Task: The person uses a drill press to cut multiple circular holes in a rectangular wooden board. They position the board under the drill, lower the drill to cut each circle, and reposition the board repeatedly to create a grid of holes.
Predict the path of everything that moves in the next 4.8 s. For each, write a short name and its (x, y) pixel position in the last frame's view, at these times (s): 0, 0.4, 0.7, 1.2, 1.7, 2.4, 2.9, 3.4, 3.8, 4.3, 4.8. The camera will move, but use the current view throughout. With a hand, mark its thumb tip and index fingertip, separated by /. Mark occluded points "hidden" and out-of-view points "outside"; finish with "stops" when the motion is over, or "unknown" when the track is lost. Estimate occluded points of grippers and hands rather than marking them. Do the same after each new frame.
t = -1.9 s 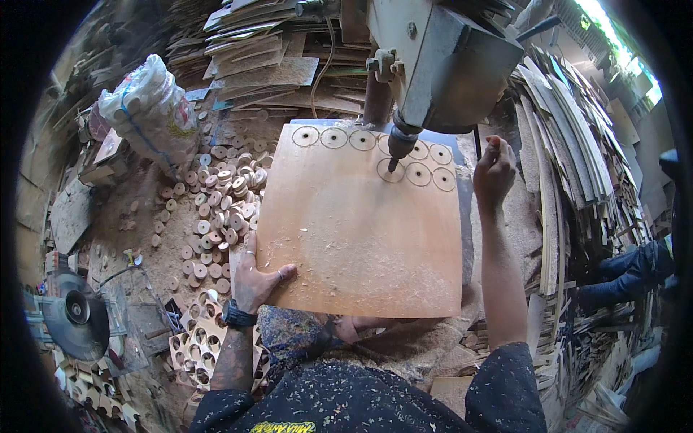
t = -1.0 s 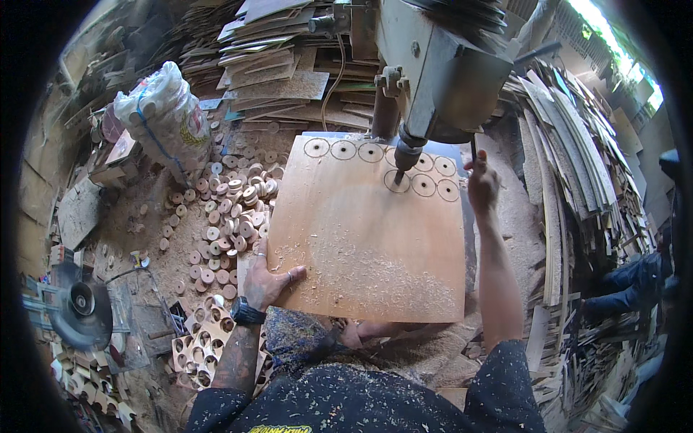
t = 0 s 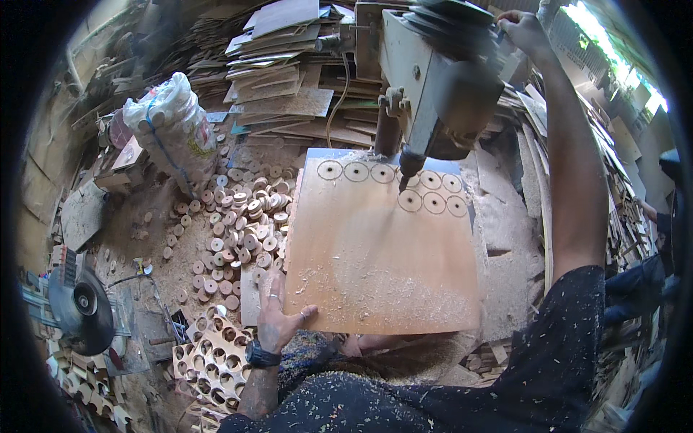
rectangular plywood board: (384, 241) (395, 242) (396, 242) (397, 242) (398, 242) (394, 243) (393, 244) (399, 245) (416, 244) stops
drill press feed lever: (499, 35) (497, 35) (498, 36) (522, 89) (493, 154) (470, 170) (463, 162) (518, 96) (494, 48) (495, 53) (514, 84)
left hand: (317, 306)/(278, 273) (330, 310)/(294, 275) (332, 311)/(298, 276) (335, 315)/(301, 280) (328, 300)/(303, 277) (331, 302)/(302, 278) (334, 304)/(299, 274) (332, 305)/(300, 274) (347, 310)/(324, 277) stops
right hand: (501, 21)/(498, 18) (501, 22)/(495, 21) (504, 23)/(498, 19) (545, 79)/(549, 78) (499, 145)/(510, 171) (479, 166)/(476, 163) (468, 160)/(462, 161) (536, 88)/(541, 86) (500, 27)/(501, 21) (505, 29)/(505, 24) (536, 68)/(540, 70)

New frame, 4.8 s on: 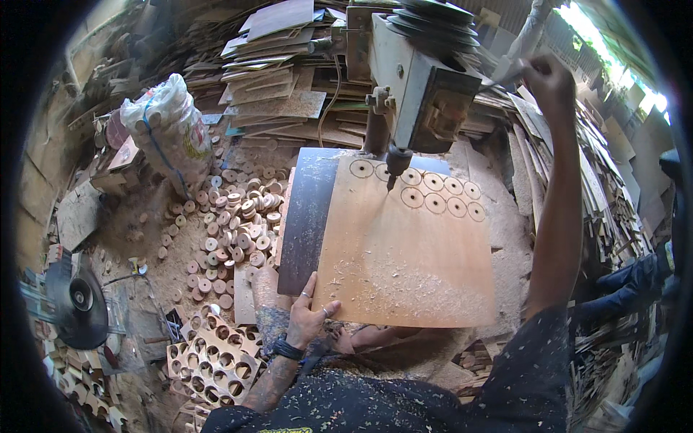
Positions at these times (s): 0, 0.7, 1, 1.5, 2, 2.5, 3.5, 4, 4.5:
rectangular plywood board: (408, 240) (403, 239) (403, 239) (400, 238) (405, 239) (409, 240) (427, 245) stops
drill press feed lever: (498, 80) (473, 161) (465, 168) (457, 169) (452, 162) (510, 91) (483, 50) (503, 116) (471, 143)
left hand: (336, 303)/(313, 274) (340, 298)/(316, 275) (341, 299)/(315, 274) (342, 299)/(313, 274) (343, 326)/(354, 290) (337, 321)/(358, 290) (361, 317)/(380, 293) (369, 318)/(382, 293) (371, 322)/(382, 294)
right hand: (519, 64)/(524, 66) (486, 153)/(481, 169) (479, 161)/(474, 173) (466, 161)/(464, 161) (458, 156)/(452, 165) (520, 84)/(524, 89) (490, 26)/(489, 22) (530, 117)/(534, 116) (479, 138)/(489, 161)

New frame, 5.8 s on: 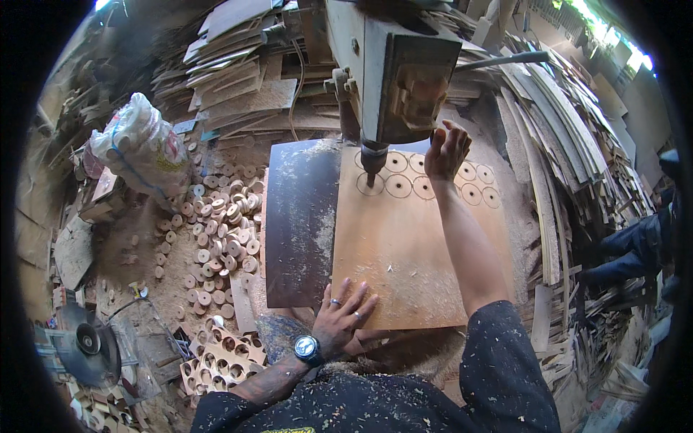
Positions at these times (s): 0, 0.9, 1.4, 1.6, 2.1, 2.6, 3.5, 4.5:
rectangular plywood board: (420, 236) (399, 255) (372, 265) (384, 256) (367, 259) (377, 270) stops
drill press feed lever: (433, 136) (457, 10) (462, 11) (459, 14) (458, 10) (458, 10) (480, 113) (448, 142)
left hand: (366, 325)/(376, 297) (330, 330)/(343, 310) (330, 339)/(320, 303) (305, 255)/(276, 214) (301, 313)/(266, 286) (321, 344)/(285, 314) (311, 332)/(286, 308) (321, 338)/(287, 305)
right hand: (438, 127)/(444, 122) outside outside outside outside outside (513, 131)/(523, 141) (457, 143)/(459, 138)

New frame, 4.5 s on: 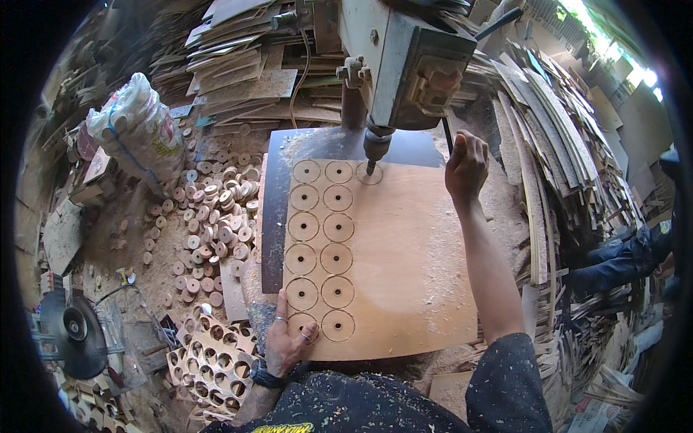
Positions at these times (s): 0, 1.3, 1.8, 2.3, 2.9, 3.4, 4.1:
rectangular plywood board: (376, 258) (381, 260) (381, 261) (380, 230) (378, 228) (379, 226) (373, 227)
drill press feed lever: (448, 135) (439, 118) (464, 21) (466, 17) (496, 74) (464, 118) (447, 142)
left hand: (314, 325)/(280, 290) (319, 322)/(279, 290) (318, 334)/(279, 301) (324, 299)/(288, 270) stops
right hand: (457, 136)/(459, 133) (446, 134)/(437, 153) outside outside (528, 74)/(534, 69) (472, 120)/(484, 138) (458, 133)/(455, 133)

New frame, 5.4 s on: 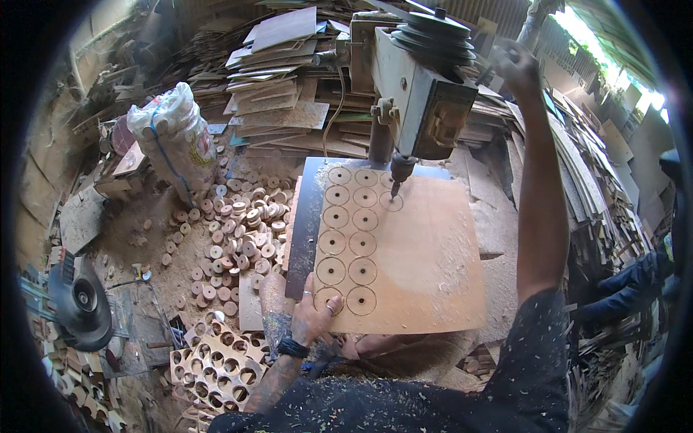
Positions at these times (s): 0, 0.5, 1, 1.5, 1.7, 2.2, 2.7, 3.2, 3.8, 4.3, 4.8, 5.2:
rectangular plywood board: (397, 248) (375, 277) (371, 275) (372, 275) (372, 275) (373, 276) (372, 275) (372, 274) (372, 276) (373, 274) (357, 278) (348, 276)
drill press feed lever: (485, 74) (481, 64) (481, 63) (487, 66) (497, 93) (477, 155) (465, 169) (456, 173) (451, 165) (464, 158) (478, 66) (484, 64)
left hand: (336, 300)/(308, 278) (306, 334)/(281, 306) (294, 328)/(273, 300) (300, 331)/(276, 305) (299, 331)/(276, 305) (300, 330)/(275, 305) (300, 330)/(275, 307) (305, 331)/(274, 303) (309, 322)/(282, 287) (311, 313)/(285, 280) (293, 316)/(267, 284) (286, 316)/(262, 285)
right hand: (493, 43)/(496, 42) (488, 40)/(490, 34) (487, 40)/(488, 32) (496, 47)/(498, 39) (517, 79)/(521, 76) (496, 168)/(495, 170) (477, 161)/(475, 163) (464, 163)/(468, 159) (453, 157)/(460, 152) (471, 163)/(468, 181) (490, 38)/(488, 30) (492, 41)/(492, 33)

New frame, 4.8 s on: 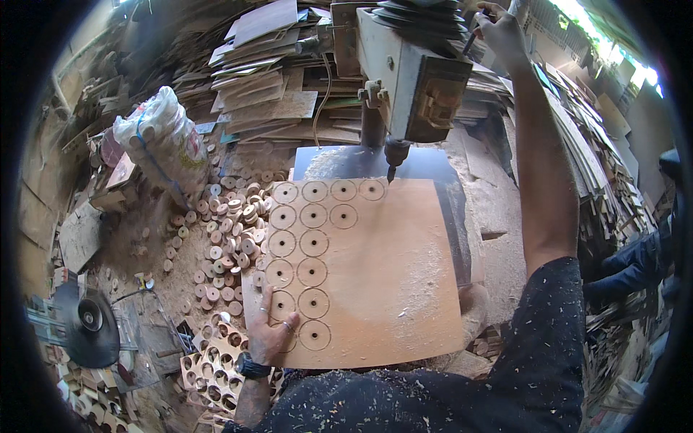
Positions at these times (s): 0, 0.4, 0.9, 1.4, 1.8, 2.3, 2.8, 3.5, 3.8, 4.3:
rectangular plywood board: (358, 271) (350, 269) (348, 268) (349, 269) (349, 269) (348, 269) (349, 270) (350, 269) (343, 269) (328, 274)
drill press feed lever: (470, 42) (476, 40) (484, 47) (483, 144) (471, 146) (458, 157) (449, 160) (484, 136) (475, 40) (477, 38)
left hand: (296, 315)/(268, 285) (290, 316)/(262, 286) (287, 315)/(259, 284) (286, 314)/(258, 283) (285, 315)/(259, 284) (284, 317)/(258, 286) (284, 318)/(258, 287) (286, 314)/(258, 285) (277, 314)/(251, 284) (263, 321)/(238, 293)
right hand: (481, 13)/(478, 5) (483, 17)/(482, 8) (493, 23)/(496, 13) (509, 166)/(508, 165) (482, 138)/(482, 150) (470, 149)/(466, 150) (456, 144)/(459, 137) (515, 116)/(501, 135) (486, 15)/(485, 11) (484, 15)/(482, 10)

